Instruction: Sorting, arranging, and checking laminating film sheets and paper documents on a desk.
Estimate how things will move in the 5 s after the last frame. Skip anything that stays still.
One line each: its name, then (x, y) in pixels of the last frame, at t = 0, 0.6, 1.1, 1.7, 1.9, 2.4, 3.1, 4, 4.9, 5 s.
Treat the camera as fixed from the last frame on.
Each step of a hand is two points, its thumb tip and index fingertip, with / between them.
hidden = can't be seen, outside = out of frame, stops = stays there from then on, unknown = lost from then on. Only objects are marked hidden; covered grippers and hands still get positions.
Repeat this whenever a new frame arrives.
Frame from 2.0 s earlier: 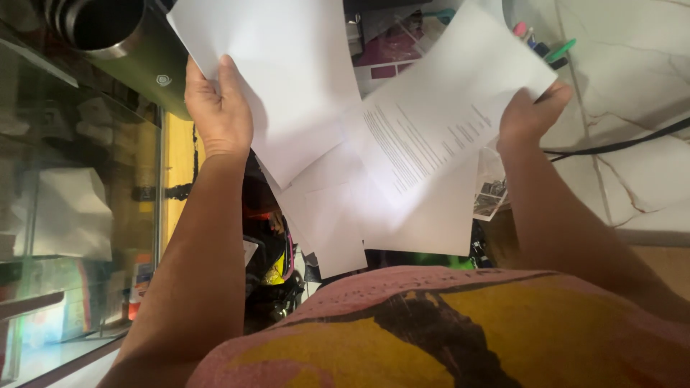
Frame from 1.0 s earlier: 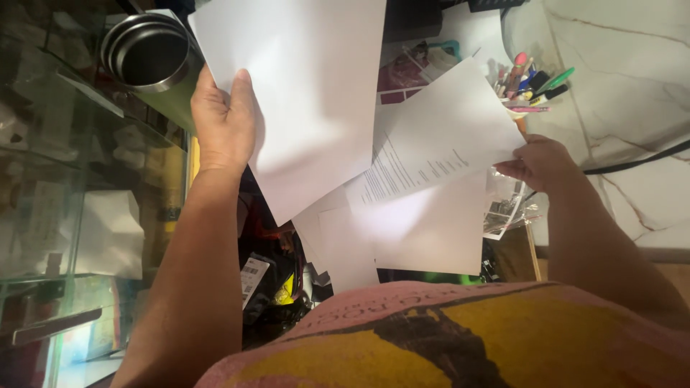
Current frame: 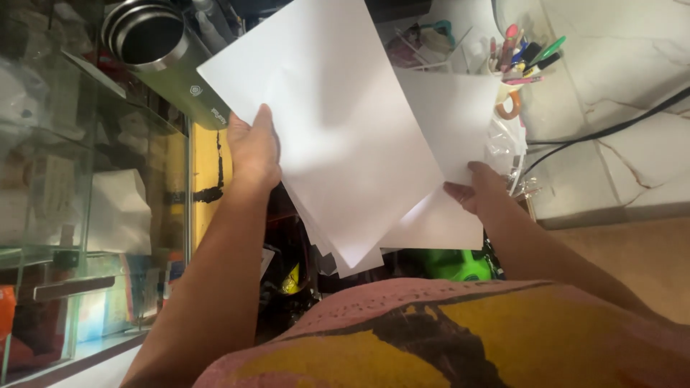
blank white paper sheets: (329, 129) (362, 141) (370, 147) (355, 157) (357, 156) (357, 153) (391, 96) (365, 91) outside outside
white printed document sheets: (458, 124) (453, 107) stops
left hand: (266, 107)/(257, 92) (314, 162)/(301, 158) (342, 168)/(350, 181) (338, 171)/(344, 178) (340, 172)/(351, 176) (339, 170)/(333, 172) (361, 129)/(364, 114) (328, 138)/(317, 129) outside outside
right hand: (468, 164)/(465, 165) (453, 152)/(425, 160) (434, 171)/(428, 171) (418, 191)/(408, 195) (412, 195)/(401, 201) (433, 183)/(423, 197) (429, 123)/(419, 110) (405, 127)/(405, 111) outside outside

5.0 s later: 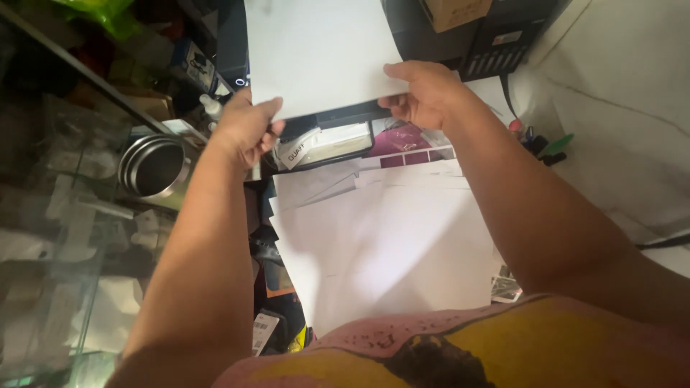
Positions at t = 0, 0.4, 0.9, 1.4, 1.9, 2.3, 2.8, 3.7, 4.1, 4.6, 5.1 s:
blank white paper sheets: (321, 48) (331, 26) hidden hidden hidden hidden hidden hidden hidden hidden hidden
white printed document sheets: (415, 221) (415, 221) (415, 221) (406, 227) (374, 253) (354, 271) (349, 262) (380, 180) (378, 163) (384, 164) (390, 159)
left hand: (278, 98)/(275, 95) (263, 54)/(255, 58) (302, 238)/(278, 223) (319, 264)/(280, 256) (314, 288)/(276, 285) (309, 288)/(279, 283) (310, 283)/(288, 277) (331, 185)/(322, 172) (321, 155)/(313, 151) (330, 151)/(317, 141) (342, 140)/(322, 122)
right hand: (386, 71)/(380, 80) (384, 51)/(385, 60) (448, 225)/(467, 205) (458, 230)/(487, 206) (433, 232)/(436, 219) (388, 247)/(393, 233) (391, 240)/(390, 227) (441, 165)/(445, 142) (433, 166)/(437, 145) (437, 166)/(447, 140) (437, 160)/(450, 131)

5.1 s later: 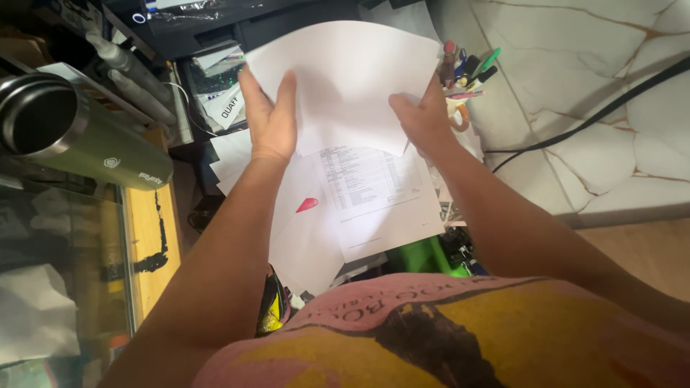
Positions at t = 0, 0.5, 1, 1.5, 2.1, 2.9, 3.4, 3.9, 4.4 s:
white printed document sheets: (345, 88) (354, 93) (361, 102) (355, 113) (351, 107) (349, 110) (349, 115) (349, 143) (345, 139)
left hand: (290, 77)/(266, 59) (295, 64)/(264, 39) (301, 75)/(271, 42) (305, 85)/(292, 66) (296, 74)/(290, 62) (292, 73)/(286, 60) (283, 59)/(278, 42) (272, 82)/(263, 56) (268, 56)/(262, 19)
right hand: (394, 97)/(404, 64) (429, 73)/(439, 49) (434, 83)/(440, 64) (430, 85)/(431, 81) (421, 95)/(421, 74) (398, 86)/(392, 74) (412, 62)/(376, 72) (384, 84)/(366, 85) (368, 94)/(355, 95)

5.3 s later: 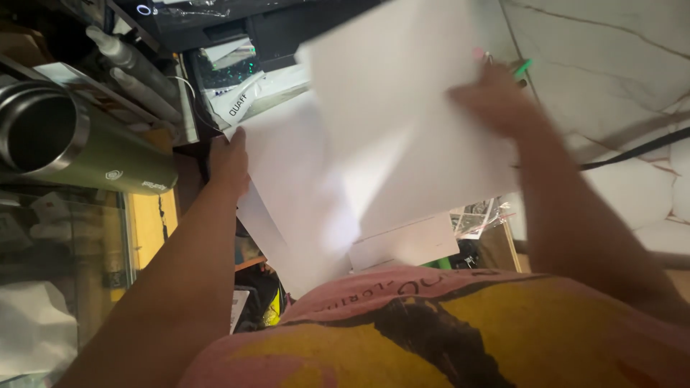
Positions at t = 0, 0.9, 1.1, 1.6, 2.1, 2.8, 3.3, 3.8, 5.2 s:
white printed document sheets: (404, 119) (324, 135) (320, 104) (336, 85) (331, 91) (289, 19) outside hidden hidden
fanned stack of white sheets: (286, 259) (286, 259) (286, 259) (286, 259) (286, 259) (286, 259) (286, 259) (286, 259) (248, 170)
left hand: (240, 128)/(239, 135) (284, 133)/(289, 115) (255, 107)/(257, 80) (285, 98)/(275, 82) (288, 127)/(278, 107) (233, 65)/(226, 49) outside unknown
right hand: (453, 93)/(459, 87) (376, 130)/(363, 106) (386, 110)/(375, 86) (382, 99)/(387, 69) (386, 123)/(385, 106) (375, 46)/(367, 36) outside (381, 143)/(387, 125) (272, 5)/(254, 16)

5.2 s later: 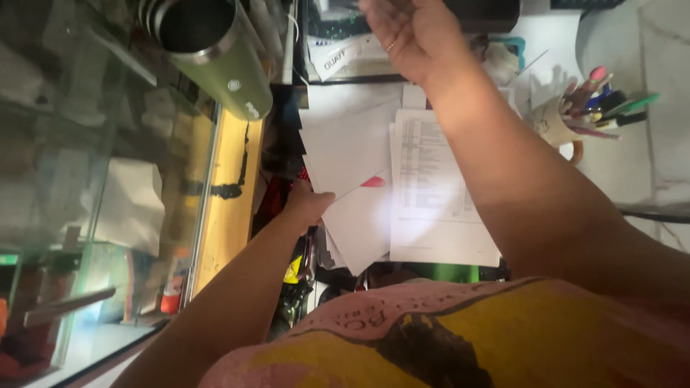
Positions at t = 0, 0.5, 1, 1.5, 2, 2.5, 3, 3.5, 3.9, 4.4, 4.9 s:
fanned stack of white sheets: (345, 162) (344, 152) (345, 147) (347, 144) (360, 154) (375, 162) (389, 177) (422, 175) (433, 174) (410, 162) (414, 161)
small paper with red mark: (367, 207) (367, 207) (367, 207) (367, 207) (370, 192) (387, 196) (467, 156) (525, 167) (513, 164) (519, 148) (525, 130)
left hand: (333, 194)/(320, 191) (331, 192)/(328, 189) (329, 191)/(329, 191) (334, 191)/(327, 182) (339, 177)/(336, 159) (345, 178)/(340, 149) (321, 158)/(323, 124) (323, 157)/(324, 122) (343, 173)/(343, 146) (350, 183)/(352, 169) (363, 192)/(349, 177)

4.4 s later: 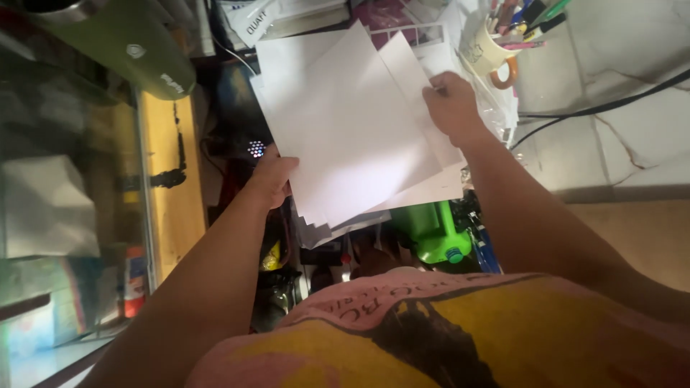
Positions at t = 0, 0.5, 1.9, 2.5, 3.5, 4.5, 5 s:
fanned stack of white sheets: (345, 124) (354, 123) (349, 121) (339, 127) (326, 129) (379, 36) (371, 29)
small paper with red mark: (468, 90) (470, 71) (471, 124) (471, 124) (471, 124) hidden hidden
left hand: (300, 161)/(300, 145) (318, 167)/(300, 154) (329, 153)/(328, 161) (299, 172)/(264, 167) (304, 162)/(287, 155) (326, 80)/(300, 40) (317, 63)/(282, 21)
right hand: (426, 91)/(431, 86) (475, 85)/(481, 75) (389, 187)/(383, 173) (394, 126)/(424, 103) (374, 131)/(383, 120) (431, 78)/(458, 32) (432, 56)/(465, 5)

